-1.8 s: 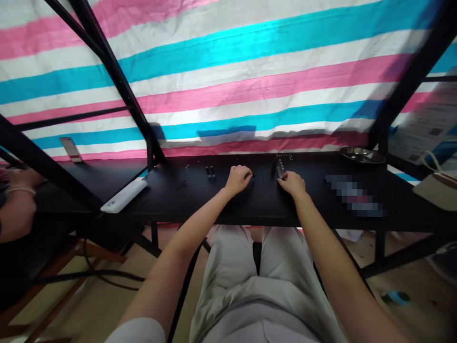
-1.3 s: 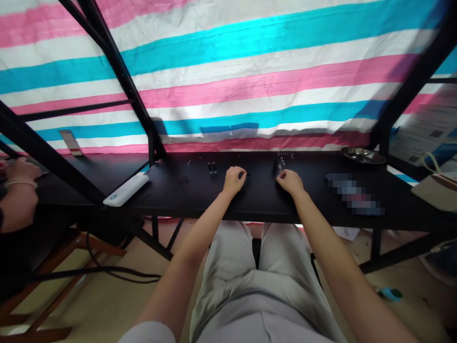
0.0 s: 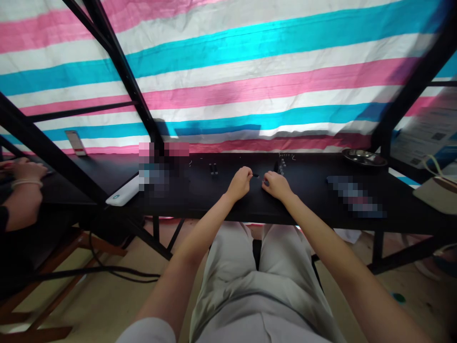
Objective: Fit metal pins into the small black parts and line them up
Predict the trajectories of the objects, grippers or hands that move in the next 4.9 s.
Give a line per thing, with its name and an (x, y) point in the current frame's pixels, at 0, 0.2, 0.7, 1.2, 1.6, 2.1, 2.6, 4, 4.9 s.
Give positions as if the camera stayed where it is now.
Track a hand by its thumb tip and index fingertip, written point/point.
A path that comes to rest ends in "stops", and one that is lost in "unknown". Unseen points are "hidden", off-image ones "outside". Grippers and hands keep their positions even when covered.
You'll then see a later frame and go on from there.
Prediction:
left hand: (251, 175)/(252, 178) (251, 176)/(252, 178) (253, 177)/(254, 179) (254, 177)/(257, 175) (255, 179)/(259, 166) (252, 177)/(255, 177) (255, 180)/(256, 176) (220, 166)/(219, 166) (227, 160)/(227, 158)
right hand: (264, 183)/(265, 182) (265, 183)/(266, 182) (266, 182)/(266, 182) (264, 181)/(264, 181) (265, 177)/(265, 179) (262, 182)/(262, 182) (262, 182)/(261, 182) (260, 183)/(259, 184) (278, 169)/(275, 171)

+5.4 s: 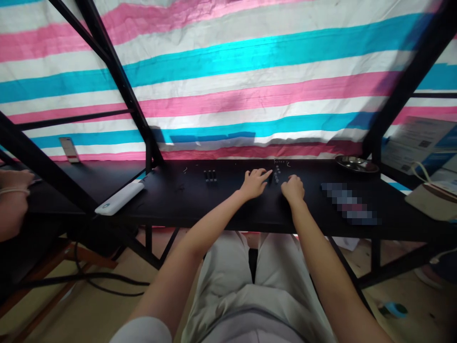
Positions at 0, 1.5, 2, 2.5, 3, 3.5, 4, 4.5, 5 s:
small black part: (272, 176) (246, 181) (246, 182) stops
metal pin: hidden (276, 179) (275, 181) (275, 182) (260, 184) (264, 179) (267, 179) (259, 184) (258, 187)
left hand: (265, 183)/(273, 171) (246, 182)/(244, 181) (247, 184)/(245, 183) (246, 184)/(245, 183) (247, 184)/(246, 183) (247, 185)/(246, 184) (247, 184)/(246, 183) (248, 184)/(247, 183) (249, 188)/(250, 185)
right hand: (287, 182)/(287, 178) (279, 183)/(278, 184) (277, 185)/(278, 185) (277, 187)/(279, 188) (265, 189)/(265, 188) (267, 179)/(268, 180) (268, 179)/(267, 181) (260, 185)/(257, 186) (259, 188)/(257, 188)

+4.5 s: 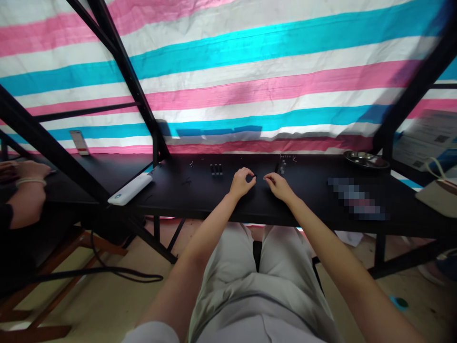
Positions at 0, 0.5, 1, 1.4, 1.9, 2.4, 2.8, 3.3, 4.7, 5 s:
small black part: (253, 176) (254, 178) (257, 177) (258, 176) (260, 176) (263, 180) (262, 185) (263, 185) (226, 168) (226, 168)
metal pin: (266, 178) (264, 181) (262, 179) (265, 176) (266, 176) (267, 180) (266, 186) (267, 187) (226, 173) (226, 173)
left hand: (254, 178)/(254, 177) (256, 181)/(256, 179) (254, 176)/(253, 176) (257, 176)/(253, 176) (258, 176)/(255, 177) (262, 181)/(260, 179) (263, 184)/(261, 182) (264, 183)/(261, 181) (221, 167)/(228, 168) (223, 168)/(229, 166)
right hand: (267, 179)/(264, 180) (265, 182)/(263, 182) (267, 181)/(264, 180) (267, 179)/(265, 177) (269, 176)/(268, 175) (265, 185)/(263, 174) (264, 188)/(263, 169) (263, 190)/(261, 168) stops

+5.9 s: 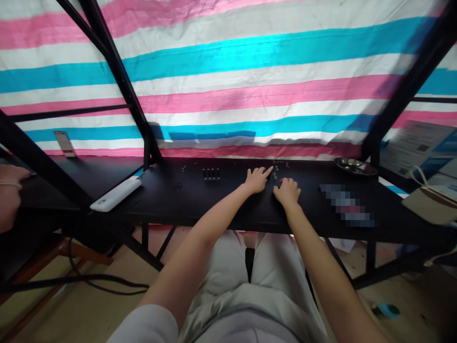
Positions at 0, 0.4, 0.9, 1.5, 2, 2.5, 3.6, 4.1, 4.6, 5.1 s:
small black part: (271, 174) (270, 174) (247, 181) (243, 180) (245, 180) (247, 179) (250, 181) (253, 184) stops
metal pin: (276, 177) (276, 177) hidden hidden (259, 177) (258, 179) (260, 179) (258, 185) (258, 186) (255, 189)
left hand: (266, 180)/(273, 167) (266, 178)/(268, 176) (247, 181)/(247, 179) (243, 181)/(244, 179) (245, 182)/(245, 180) (247, 180)/(246, 178) (248, 182)/(247, 180) (252, 185)/(250, 183) stops
right hand: (277, 187)/(280, 182) (273, 187)/(274, 181) (266, 183)/(271, 178) (267, 184)/(270, 178) (260, 187)/(257, 184) (264, 180)/(264, 180) (267, 178)/(267, 179) (260, 184)/(260, 183) (259, 185)/(259, 187) (256, 190)/(257, 189)

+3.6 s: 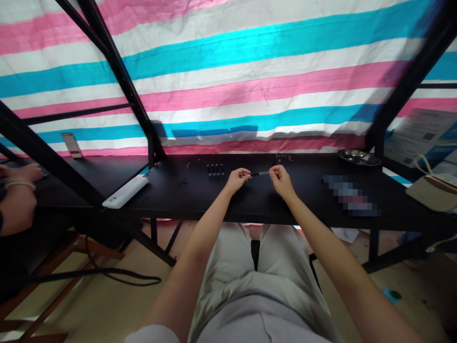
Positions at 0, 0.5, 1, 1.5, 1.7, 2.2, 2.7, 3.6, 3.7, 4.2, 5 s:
small black part: (254, 174) (257, 178) (257, 179) (256, 181) (256, 181) (243, 171) hidden hidden hidden hidden (228, 168)
metal pin: (264, 172) (262, 178) (262, 179) (260, 182) (259, 183) (243, 175) hidden hidden hidden hidden (228, 173)
left hand: (252, 176)/(251, 173) (256, 179)/(254, 176) (257, 181)/(255, 179) (257, 181)/(256, 178) (259, 184)/(259, 181) (239, 173)/(244, 175) (228, 170)/(232, 172) (226, 172)/(229, 174) (226, 172)/(230, 174) (227, 173)/(230, 174) (252, 172)/(255, 170)
right hand: (270, 171)/(271, 172) (264, 177)/(264, 177) (263, 178)/(263, 181) (260, 183)/(261, 182) (259, 184)/(260, 184) stops

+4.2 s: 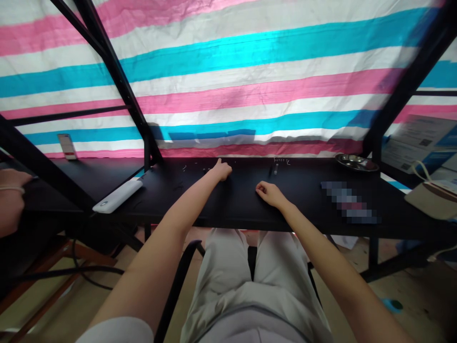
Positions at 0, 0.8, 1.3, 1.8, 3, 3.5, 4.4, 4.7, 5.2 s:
small black part: (271, 170) (271, 170) (271, 170) (271, 170) (254, 181) stops
metal pin: (276, 171) (276, 171) (276, 171) (276, 171) (252, 182) stops
left hand: (223, 177)/(227, 178) (249, 177)/(252, 175) (246, 183)/(250, 181) (246, 185)/(251, 182) (248, 186)/(252, 179) (249, 183)/(251, 180) (248, 180)/(251, 177) (250, 183)/(254, 179) (252, 184)/(254, 182)
right hand: (258, 191)/(257, 192) (258, 191)/(256, 191) (271, 187)/(271, 187) (270, 179)/(279, 177) (255, 186)/(257, 187) (252, 186)/(252, 187) (258, 185)/(258, 186) (258, 185)/(258, 185) (254, 186)/(254, 185)

